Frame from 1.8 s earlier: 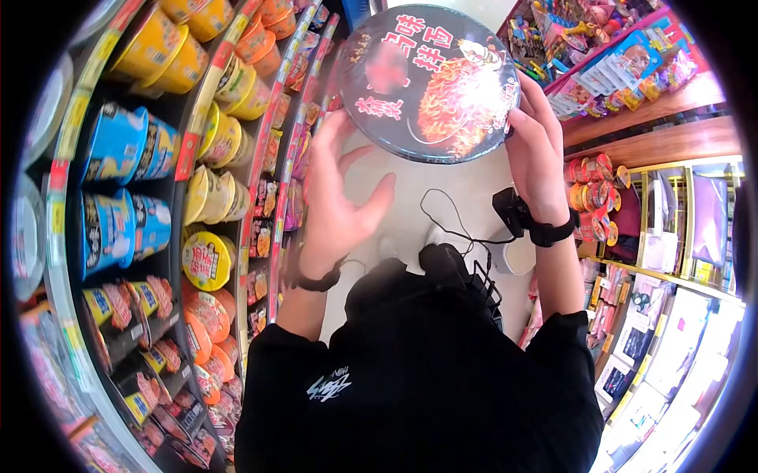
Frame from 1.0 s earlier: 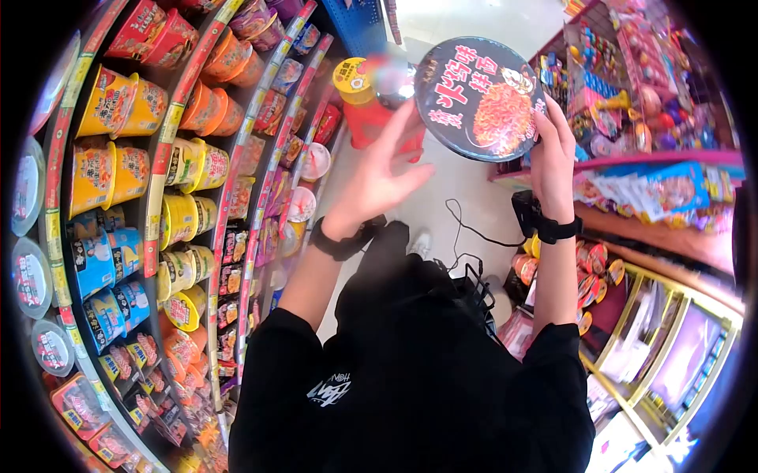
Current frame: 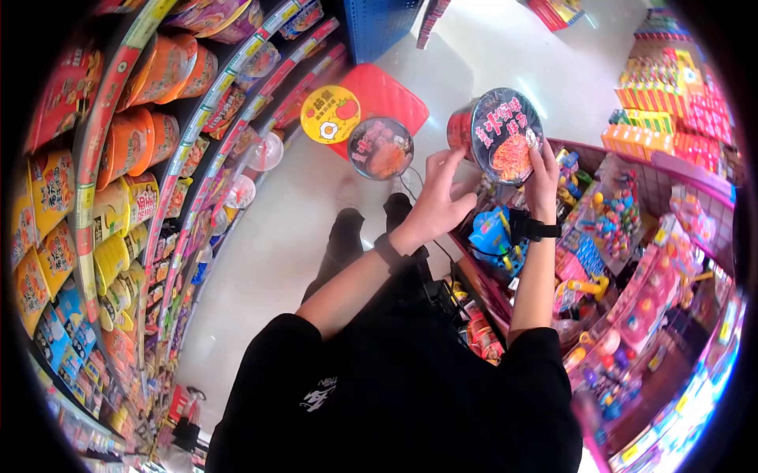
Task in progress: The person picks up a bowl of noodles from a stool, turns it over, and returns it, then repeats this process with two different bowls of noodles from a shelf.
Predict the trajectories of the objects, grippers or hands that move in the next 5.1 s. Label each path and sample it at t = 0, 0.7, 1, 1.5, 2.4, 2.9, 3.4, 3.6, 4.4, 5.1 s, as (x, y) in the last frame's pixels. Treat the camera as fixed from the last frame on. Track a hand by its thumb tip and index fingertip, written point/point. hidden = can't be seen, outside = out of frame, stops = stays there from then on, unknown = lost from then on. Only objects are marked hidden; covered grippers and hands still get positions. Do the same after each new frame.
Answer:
black noodle bowl with pink lettering: (500, 136) (436, 74) (414, 74) (388, 78) (372, 80) (372, 80) (372, 80) (372, 80) hidden hidden
left hand: (472, 197)/(461, 146) (456, 107)/(428, 93) (435, 100)/(412, 94) (407, 90)/(398, 89) (395, 101)/(396, 100) (475, 121)/(478, 130) (264, 304)/(275, 302) (236, 354)/(244, 351) (235, 452)/(234, 448) (228, 468)/(226, 464)
right hand: (532, 147)/(530, 130) (458, 78)/(458, 60) (434, 76)/(431, 55) (409, 79)/(407, 62) (399, 77)/(402, 60) (508, 52)/(506, 52) (578, 130)/(574, 134) (560, 248)/(550, 244) (141, 444)/(143, 440) (139, 437)/(140, 435)

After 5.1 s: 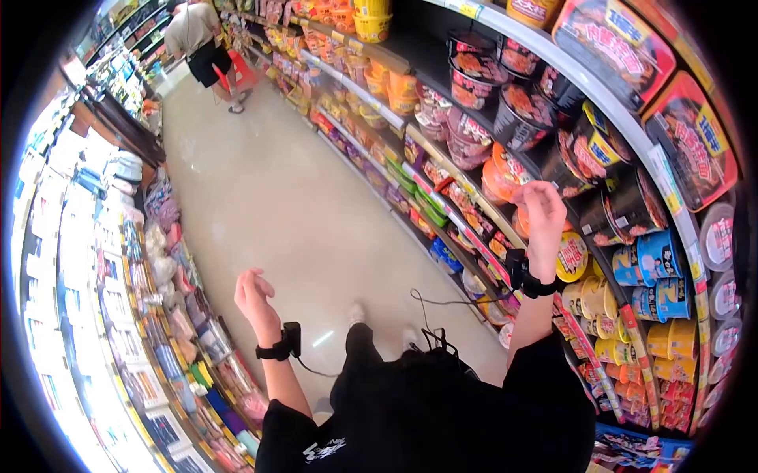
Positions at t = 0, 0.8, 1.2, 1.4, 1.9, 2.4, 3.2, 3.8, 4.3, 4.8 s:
black noodle bowl with pink lettering: (476, 80) (476, 80) (476, 80) (478, 81) (464, 78) (463, 130) (511, 451) outside outside outside
left hand: (249, 274)/(263, 273) (355, 101)/(364, 107) (428, 53)/(435, 59) (447, 51)/(454, 61) (435, 46)/(448, 54) (411, 90)/(429, 91) (507, 432)/(537, 414) outside outside outside
right hand: (528, 188)/(525, 189) (465, 102)/(480, 96) (463, 79)/(486, 84) (468, 81)/(490, 88) (465, 72)/(483, 77) (459, 147)/(493, 151) outside outside outside outside

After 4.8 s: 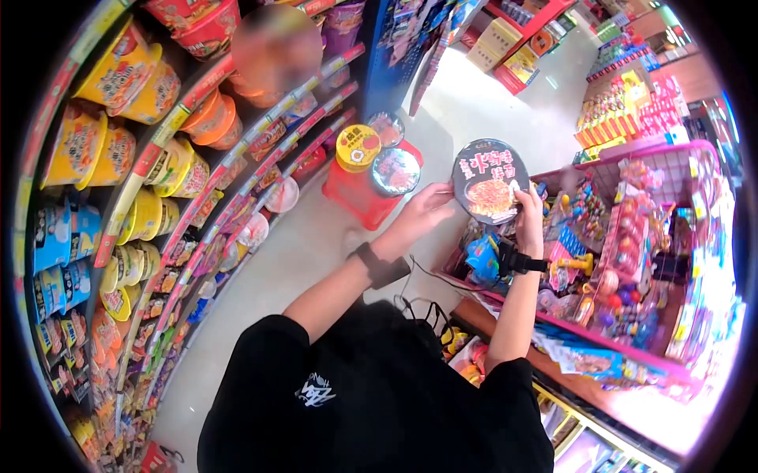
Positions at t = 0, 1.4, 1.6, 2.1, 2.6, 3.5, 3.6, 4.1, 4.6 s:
black noodle bowl with pink lettering: (490, 181) (409, 110) (399, 113) (390, 117) stops
left hand: (452, 214)/(453, 190) (412, 120)/(405, 116) (400, 121)/(396, 117) (386, 119)/(384, 121) (389, 123)/(389, 126) (289, 151)/(297, 153) (268, 163)/(277, 166) (184, 349)/(196, 347) (172, 454)/(180, 453)
right hand: (519, 189)/(516, 171) (427, 106)/(418, 99) (417, 109)/(408, 101) (407, 114)/(400, 106) (407, 113)/(402, 107) (520, 100)/(521, 113) (532, 99)/(532, 117) (491, 157)/(479, 155) (180, 356)/(169, 357)

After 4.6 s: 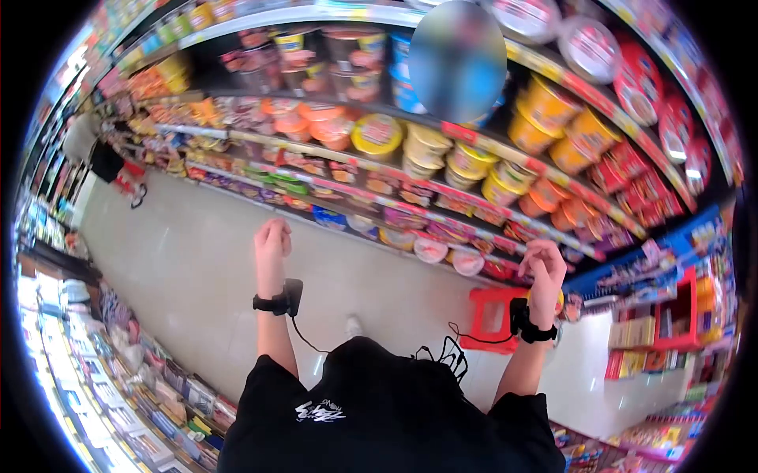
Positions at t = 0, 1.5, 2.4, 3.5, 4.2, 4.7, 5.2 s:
black noodle bowl with pink lettering: hidden (251, 60) (253, 62) (234, 104) (281, 244) (399, 330) (486, 366)
left hand: (279, 218)/(286, 231) (216, 85)/(221, 87) (241, 58)/(255, 62) (221, 106)/(242, 98) (262, 219)/(297, 204) (374, 301)/(414, 285) (467, 344)/(495, 327)
right hand: (532, 255)/(530, 245) (248, 76)/(270, 63) (249, 69)/(266, 61) (229, 118)/(256, 103) (271, 279)/(309, 283) (379, 362)/(417, 374) (463, 395)/(491, 402)

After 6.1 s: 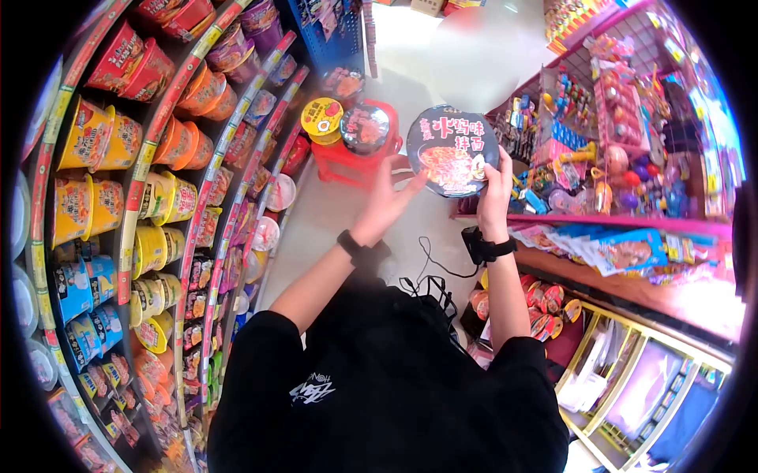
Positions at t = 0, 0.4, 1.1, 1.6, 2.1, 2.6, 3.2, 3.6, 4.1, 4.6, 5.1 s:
black noodle bowl with pink lettering: (452, 151) (442, 89) (406, 85) (388, 96) (383, 102) stops
left hand: (425, 176)/(408, 159) (426, 115)/(410, 103) (418, 104)/(401, 98) (408, 114)/(390, 112) (404, 118)/(387, 116) (403, 121)/(387, 118) (403, 126)/(400, 127) (413, 125)/(415, 127) (325, 182)/(328, 175) (229, 283)/(233, 275) (240, 389)/(237, 380)
right hand: (488, 165)/(492, 144) (476, 103)/(477, 90) (424, 84)/(419, 78) (402, 91)/(395, 87) (396, 97)/(390, 93) (395, 97)/(389, 93) (400, 89)/(395, 86) (436, 57)/(434, 60) (463, 32)/(460, 34) (410, 35)/(404, 44) (237, 193)/(238, 196)

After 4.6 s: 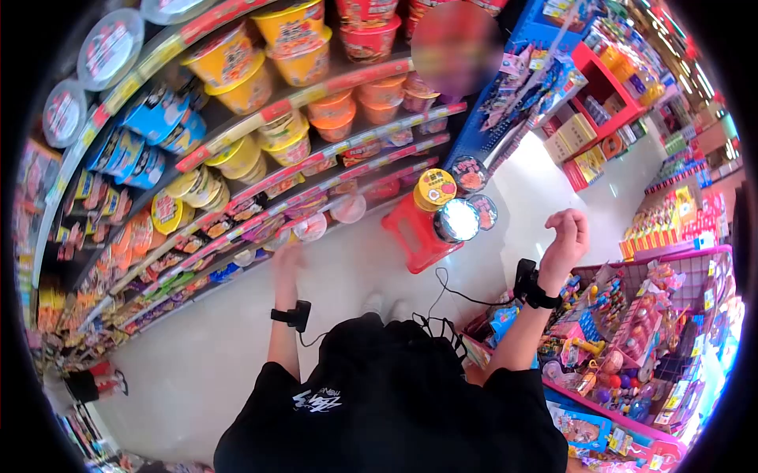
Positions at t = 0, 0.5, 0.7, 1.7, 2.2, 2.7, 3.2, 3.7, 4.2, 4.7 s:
dark noodle bowl with yellow label: hidden hidden (93, 191) (93, 191) (93, 191) (93, 191) (98, 196) (96, 206) (96, 210) (91, 216)
left hand: (294, 249)/(300, 246) (231, 333)/(235, 325) (206, 365)/(208, 357) (142, 399)/(142, 394) (95, 342)/(97, 336) (76, 288)/(78, 282) (68, 261)/(62, 244) (63, 255)/(58, 240) (65, 255)/(62, 239) (61, 266)/(57, 248)
right hand: (569, 214)/(563, 216) (414, 218)/(412, 221) (330, 246)/(328, 251) (99, 302)/(94, 295) (81, 266)/(75, 249) (73, 243)/(69, 216) (71, 243)/(70, 212) (67, 244)/(69, 220) (62, 247)/(65, 222) (60, 258)/(57, 233)

